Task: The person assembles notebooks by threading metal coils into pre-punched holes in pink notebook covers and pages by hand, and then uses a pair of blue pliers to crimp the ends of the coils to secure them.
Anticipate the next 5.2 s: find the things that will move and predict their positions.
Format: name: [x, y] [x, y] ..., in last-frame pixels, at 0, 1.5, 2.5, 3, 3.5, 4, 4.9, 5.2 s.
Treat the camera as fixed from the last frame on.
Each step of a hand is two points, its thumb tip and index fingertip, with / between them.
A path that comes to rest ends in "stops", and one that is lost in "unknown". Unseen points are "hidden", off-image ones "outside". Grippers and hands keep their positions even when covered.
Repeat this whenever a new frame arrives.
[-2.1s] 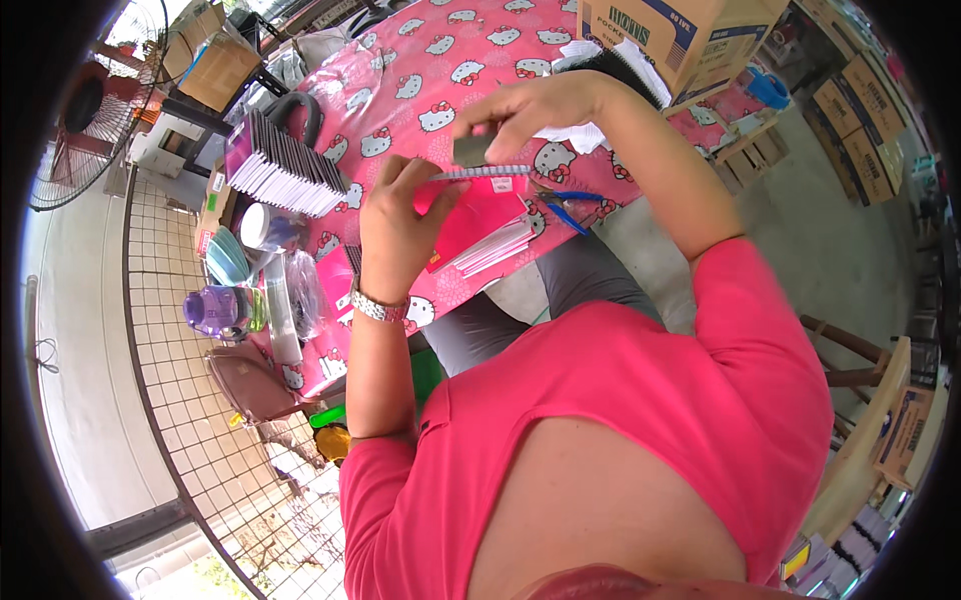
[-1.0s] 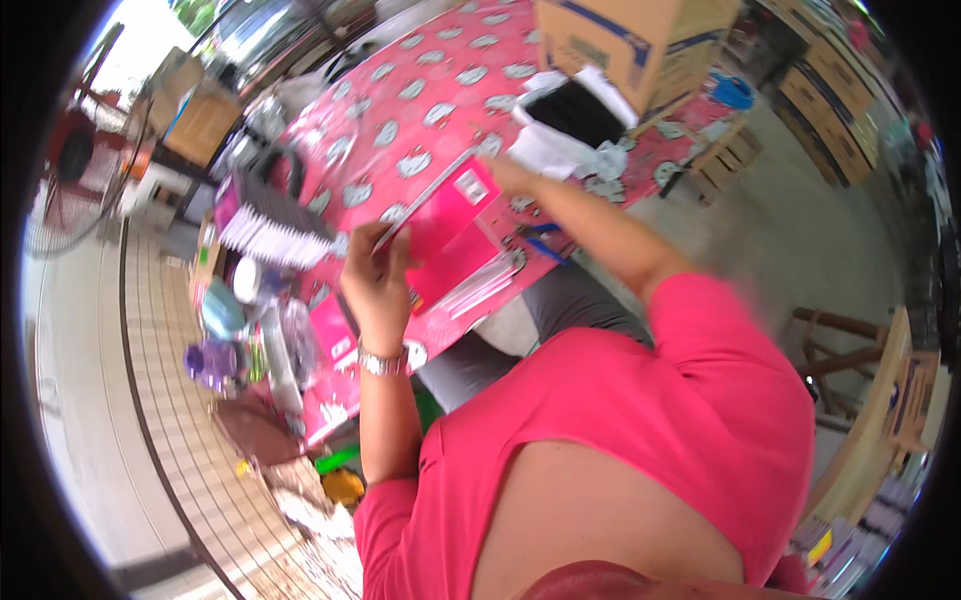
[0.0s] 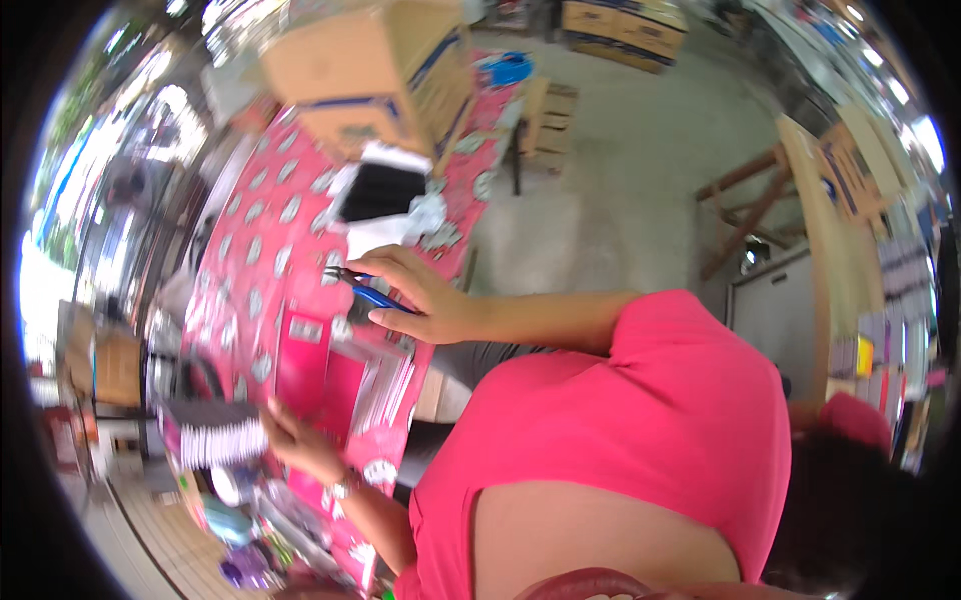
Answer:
pink spiral notebook: [302, 361] [322, 498] hidden hidden hidden hidden hidden [307, 489]
blue pliers: [368, 289] [401, 302] [408, 292] stops
bundle of unbound pink notebooks: [348, 390] [348, 390] [318, 390] [300, 399] [304, 401] [302, 402] [269, 404] [278, 397]
left hand: [271, 400]/[273, 396] [319, 447]/[316, 455] [304, 364]/[308, 357] [278, 384]/[288, 362] [279, 386]/[289, 370] [277, 387]/[285, 373] [242, 411]/[251, 389] [270, 413]/[267, 395]
right hand: [377, 322]/[356, 268] [411, 318]/[387, 289] [368, 359]/[299, 320] [331, 356]/[308, 320] [347, 356]/[330, 332] [324, 351]/[308, 332] [347, 369]/[330, 318] [301, 382]/[305, 314]

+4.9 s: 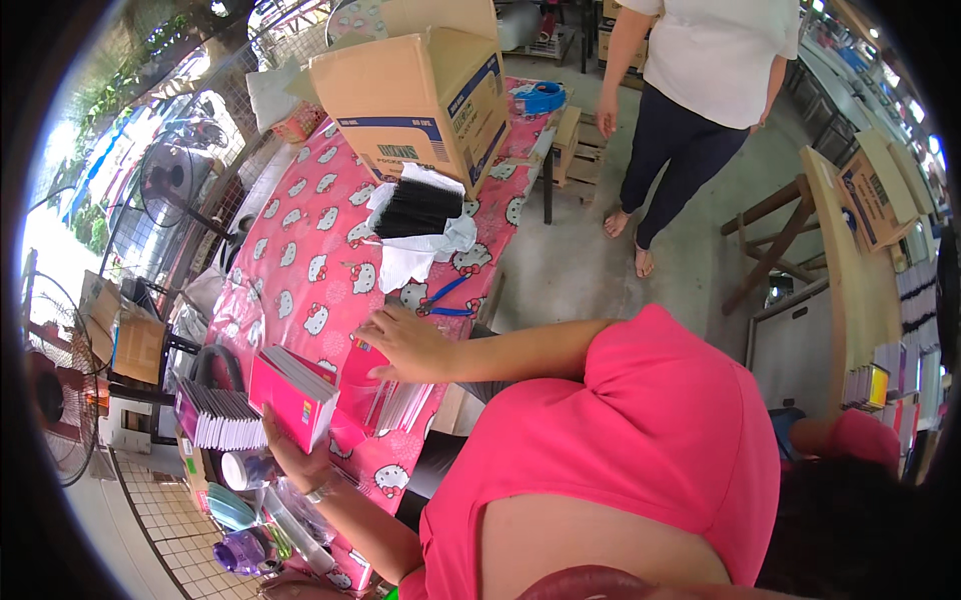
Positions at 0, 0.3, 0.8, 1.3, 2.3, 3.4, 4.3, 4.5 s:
bundle of unbound pink notebooks: [294, 397] [305, 390] [358, 388] [372, 392] stops
pink spiral notebook: hidden hidden [326, 416] [322, 411] [351, 376] stops
black metal coil: hidden hidden hidden hidden hidden [350, 363] [371, 352] [377, 313]
left hand: [265, 405]/[276, 386] [293, 409]/[291, 392] [366, 407]/[341, 393] [382, 404]/[362, 384] [336, 386]/[322, 368] [352, 374]/[341, 371] stops
right hand: [372, 375]/[359, 326] [327, 381]/[336, 320] [353, 363]/[337, 329] [403, 227]/[404, 220] [394, 193]/[392, 185] [375, 337]/[349, 352] [350, 344]/[327, 333] [384, 328]/[375, 309]

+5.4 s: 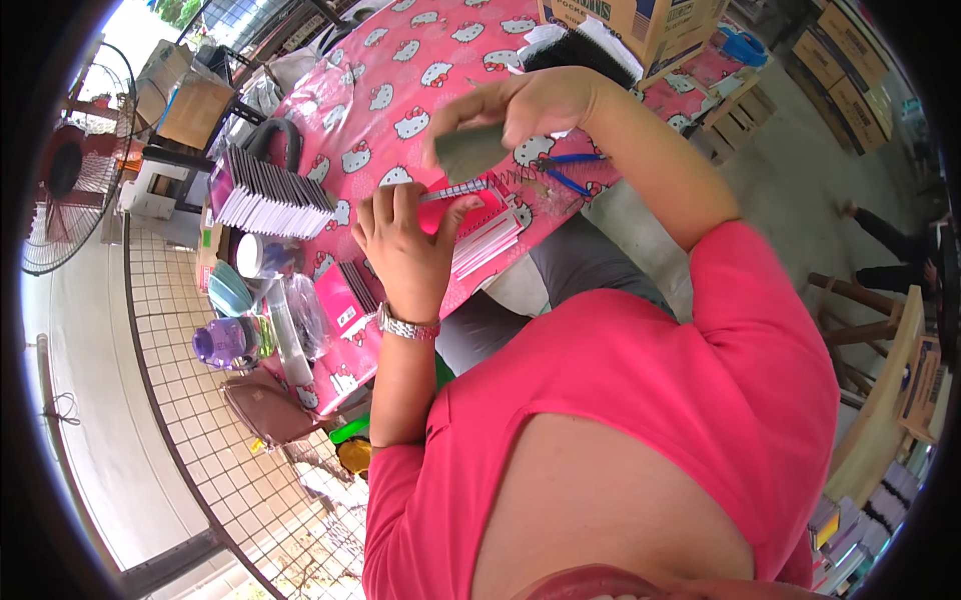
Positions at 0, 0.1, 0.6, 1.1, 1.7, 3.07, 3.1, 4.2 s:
dark gray rubber pad: [470, 151] [456, 163] [437, 156] [398, 179] [494, 139] stops
blue pliers: [563, 169] [563, 169] [563, 169] [563, 169] [563, 169] [547, 149] [548, 161] [553, 171]
pink spiral notebook: [451, 206] [448, 205] [443, 214] [441, 208] [418, 167] [382, 235] [384, 235] [337, 287]
black metal coil: [490, 181] [477, 182] [467, 187] [447, 184] [412, 138] hidden hidden hidden
pink spiral notebook: [483, 211] [483, 211] [483, 211] [483, 211] [483, 211] [483, 211] [483, 211] [445, 179]
left hand: [464, 199]/[418, 190] [464, 201]/[416, 191] [418, 215]/[396, 204] [414, 208]/[392, 199] [379, 194]/[376, 190] [339, 198]/[344, 195] [353, 205]/[357, 199] [433, 185]/[430, 173]
right hand: [500, 162]/[429, 163] [495, 164]/[426, 166] [457, 168]/[397, 169] [441, 171]/[383, 178] [513, 177]/[510, 144] [545, 160]/[545, 143] [546, 169]/[545, 153] [549, 55]/[549, 49]

